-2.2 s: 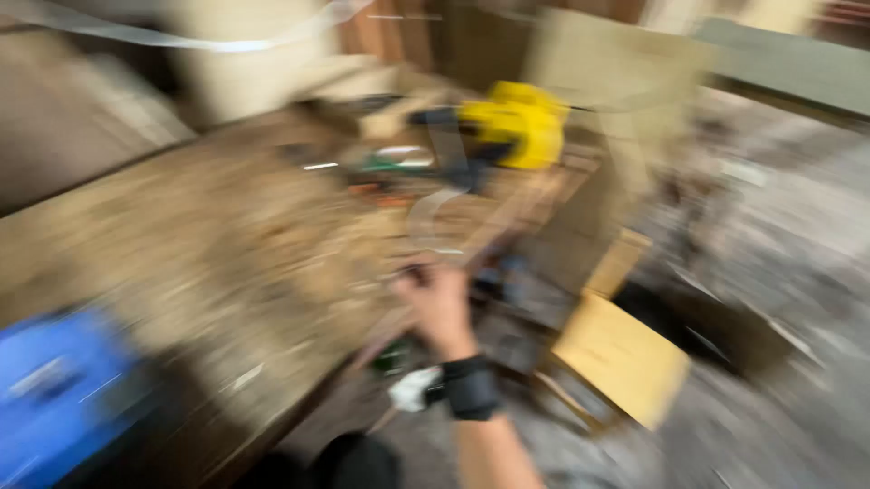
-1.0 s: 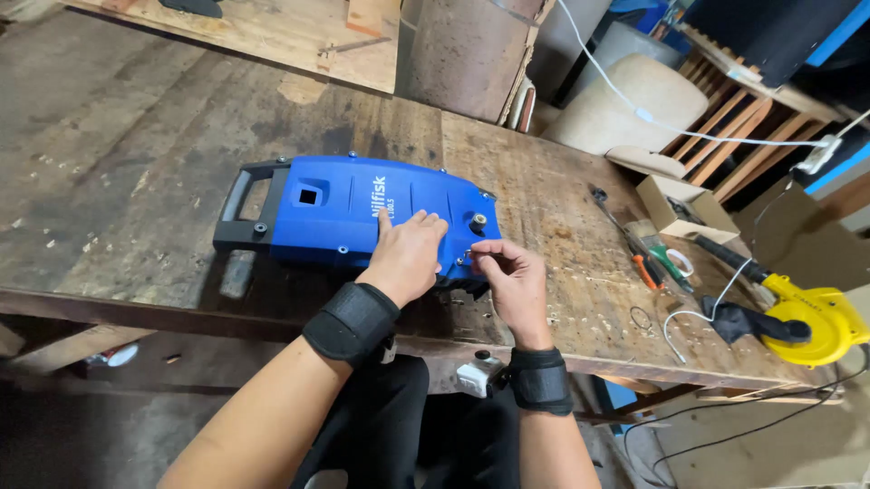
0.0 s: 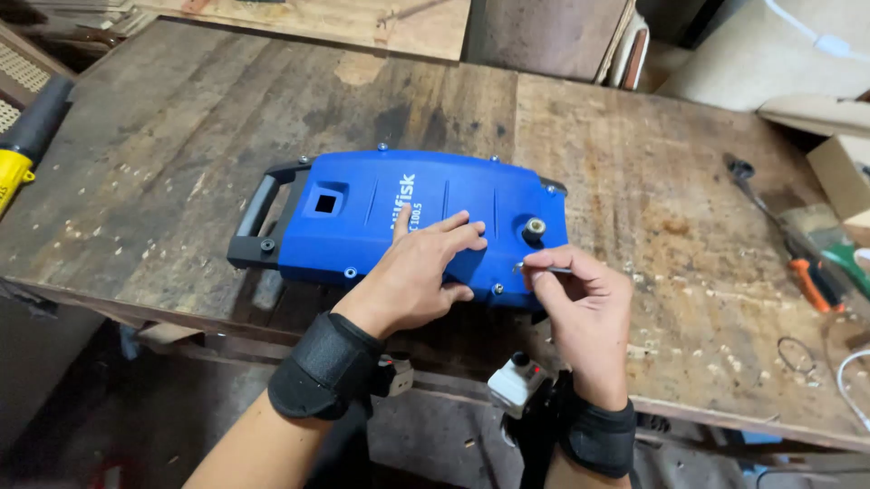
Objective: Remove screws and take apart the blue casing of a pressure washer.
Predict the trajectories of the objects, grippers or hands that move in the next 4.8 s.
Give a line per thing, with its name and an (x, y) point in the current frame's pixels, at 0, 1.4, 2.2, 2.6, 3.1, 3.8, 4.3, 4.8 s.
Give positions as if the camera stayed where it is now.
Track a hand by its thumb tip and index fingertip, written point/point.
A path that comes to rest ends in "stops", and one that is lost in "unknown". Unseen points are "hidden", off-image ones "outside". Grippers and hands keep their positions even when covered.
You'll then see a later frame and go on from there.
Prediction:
silver hex key: (525, 265) (503, 270) (509, 273) (528, 273) (514, 267) (508, 245) (502, 267) (501, 281)
left hand: (463, 301)/(480, 249) (476, 314)/(483, 265) (491, 291)/(499, 268) (491, 299)/(509, 266) (496, 301)/(504, 264) (482, 295)/(500, 276) (469, 294)/(504, 242) (470, 297)/(507, 247)
right hand: (536, 273)/(527, 267) (518, 282)/(513, 268) (524, 288)/(518, 275) (522, 280)/(530, 259) (520, 271)/(535, 249) (499, 275)/(505, 253) (505, 279)/(507, 264) (509, 289)/(524, 258)

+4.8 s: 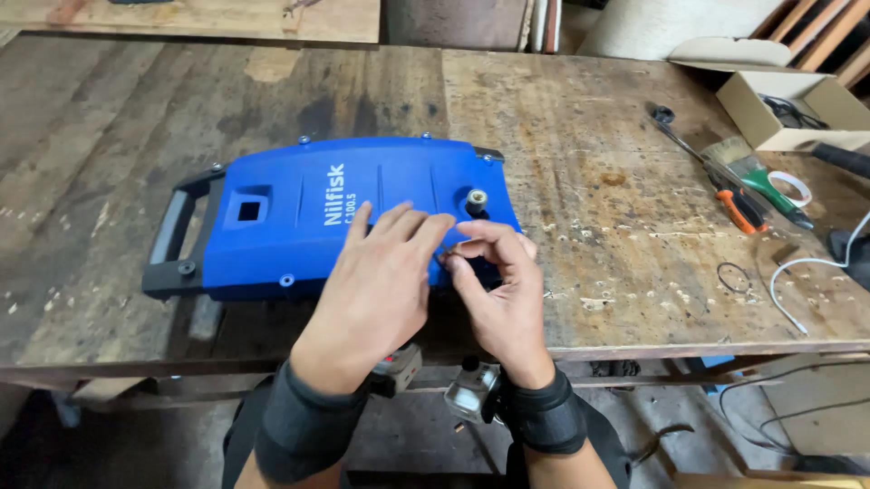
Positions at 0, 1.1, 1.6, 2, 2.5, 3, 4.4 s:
silver hex key: (449, 254) (451, 291) (463, 287) (457, 282) (470, 253) (462, 227) (423, 213)
left hand: (419, 277)/(448, 218) (445, 315)/(446, 274) (462, 310)/(445, 261) (445, 271)/(444, 216) (440, 251)/(442, 230) (440, 255)/(434, 213) (429, 260)/(439, 218)
right hand: (459, 262)/(468, 227) (445, 341)/(450, 253) (461, 345)/(453, 252) (451, 334)/(451, 247) (493, 275)/(496, 261) (449, 250)/(485, 195) (446, 251)/(445, 239)

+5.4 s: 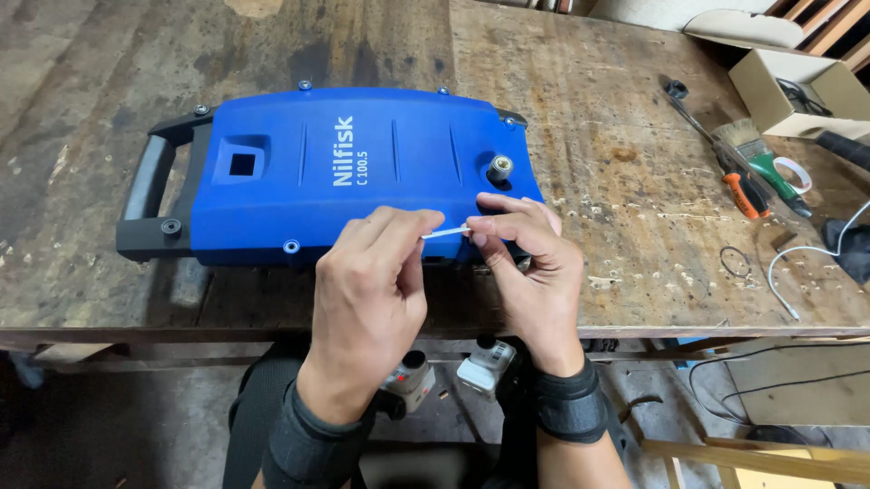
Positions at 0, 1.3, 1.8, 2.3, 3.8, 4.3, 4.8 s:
silver hex key: (446, 232) (494, 235) (494, 207) (486, 194) (490, 267) (494, 232) (498, 198)
left hand: (412, 244)/(436, 215) (470, 248)/(477, 210) (473, 234)/(465, 208) (471, 236)/(465, 208) (493, 287)/(497, 267) (477, 261)/(476, 222) (469, 255)/(475, 234)
right hand: (473, 236)/(471, 225) (513, 280)/(509, 245) (484, 228)/(500, 201) (472, 232)/(484, 210) (480, 324)/(477, 230) (501, 239)/(480, 217) (469, 239)/(478, 215)

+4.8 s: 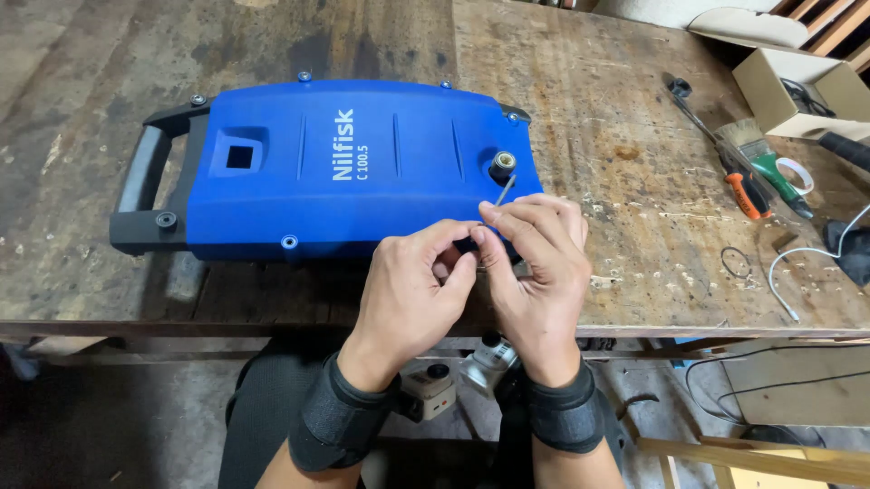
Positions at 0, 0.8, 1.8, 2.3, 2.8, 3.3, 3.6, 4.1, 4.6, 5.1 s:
silver hex key: (504, 192) (440, 223) (492, 229) (505, 206) (465, 178) (445, 202) (444, 238) (579, 206) (842, 232) (817, 218)
small metal screw: hidden hidden hidden hidden hidden hidden hidden (473, 235) (454, 221) hidden
left hand: (473, 250)/(479, 228) (468, 257)/(470, 228) (473, 230)/(475, 227) (476, 231)/(473, 230) (475, 236)/(483, 224) (475, 235)/(474, 226) (471, 241)/(478, 226) (479, 237)/(474, 226) (458, 225)/(445, 224) (560, 297)/(544, 292)
right hand: (473, 234)/(483, 209) (480, 227)/(473, 211) (507, 276)/(495, 234) (492, 228)/(501, 199) (483, 228)/(479, 201) (487, 227)/(479, 211) (492, 232)/(483, 225) (607, 215)/(604, 196) (859, 252)/outside (841, 239)/(854, 223)

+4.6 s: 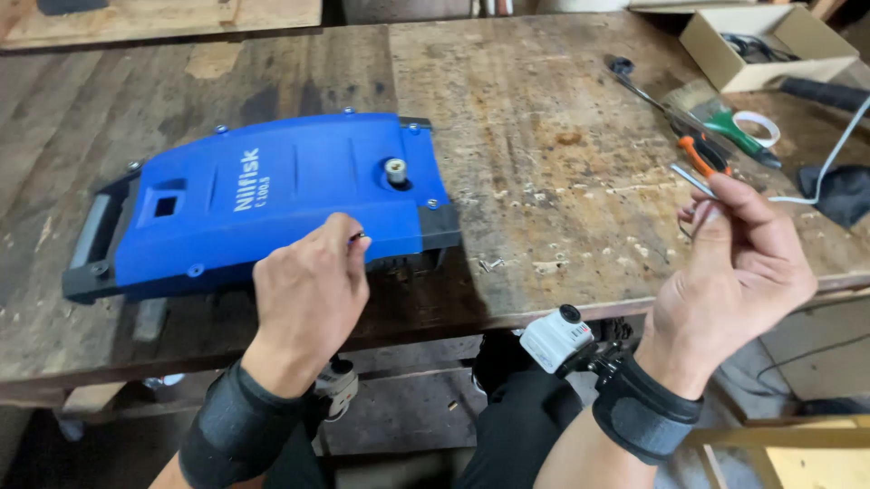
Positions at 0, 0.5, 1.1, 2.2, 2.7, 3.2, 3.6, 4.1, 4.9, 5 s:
silver hex key: (693, 182) (683, 173) (696, 178) (555, 189) (471, 218) (402, 260) (371, 285) (362, 274) stops
left hand: (361, 239)/(350, 240) (478, 288)/(463, 286) (516, 264)/(512, 270) (409, 262)/(367, 184) (364, 296)/(360, 212) (308, 335)/(327, 245) (359, 292)/(367, 278) (378, 295)/(384, 284) (383, 302)/(381, 295) (383, 301)/(382, 292)
right hand: (713, 197)/(718, 180) (710, 188)/(713, 171) (722, 191)/(727, 175) (587, 201)/(586, 181) (507, 218)/(497, 201) (442, 246)/(432, 231) (398, 272)/(385, 253) (372, 273)/(356, 255) (386, 252)/(370, 242) (385, 251)/(367, 242)

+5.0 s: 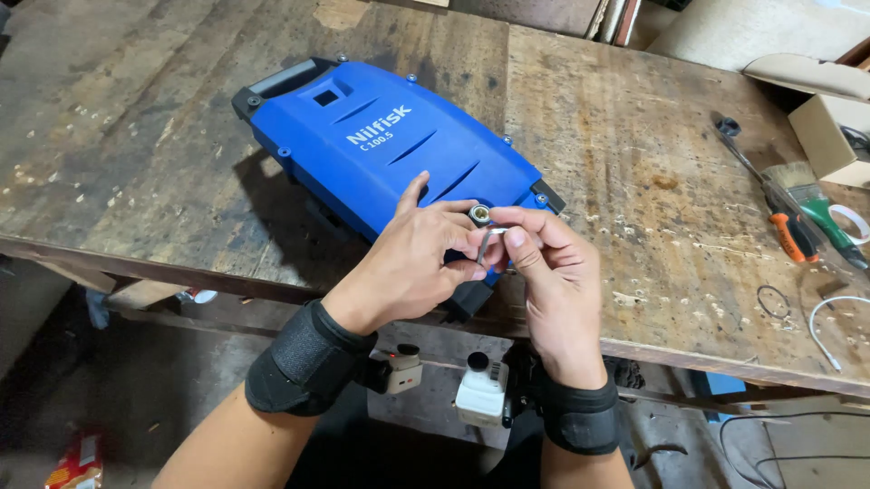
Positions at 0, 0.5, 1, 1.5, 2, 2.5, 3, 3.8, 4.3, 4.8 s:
silver hex key: (485, 243) (488, 246) (484, 249) (505, 233) (488, 233) (491, 244) (494, 255) (492, 252) (495, 246) (508, 233)
right hand: (512, 231)/(492, 218) (514, 227)/(497, 217) (497, 235)/(494, 231) (489, 237)/(514, 235) (483, 243)/(490, 230) (487, 260)/(479, 266) (472, 261)/(501, 246) (508, 247)/(507, 240) (515, 221)/(484, 253) (497, 238)/(509, 232)

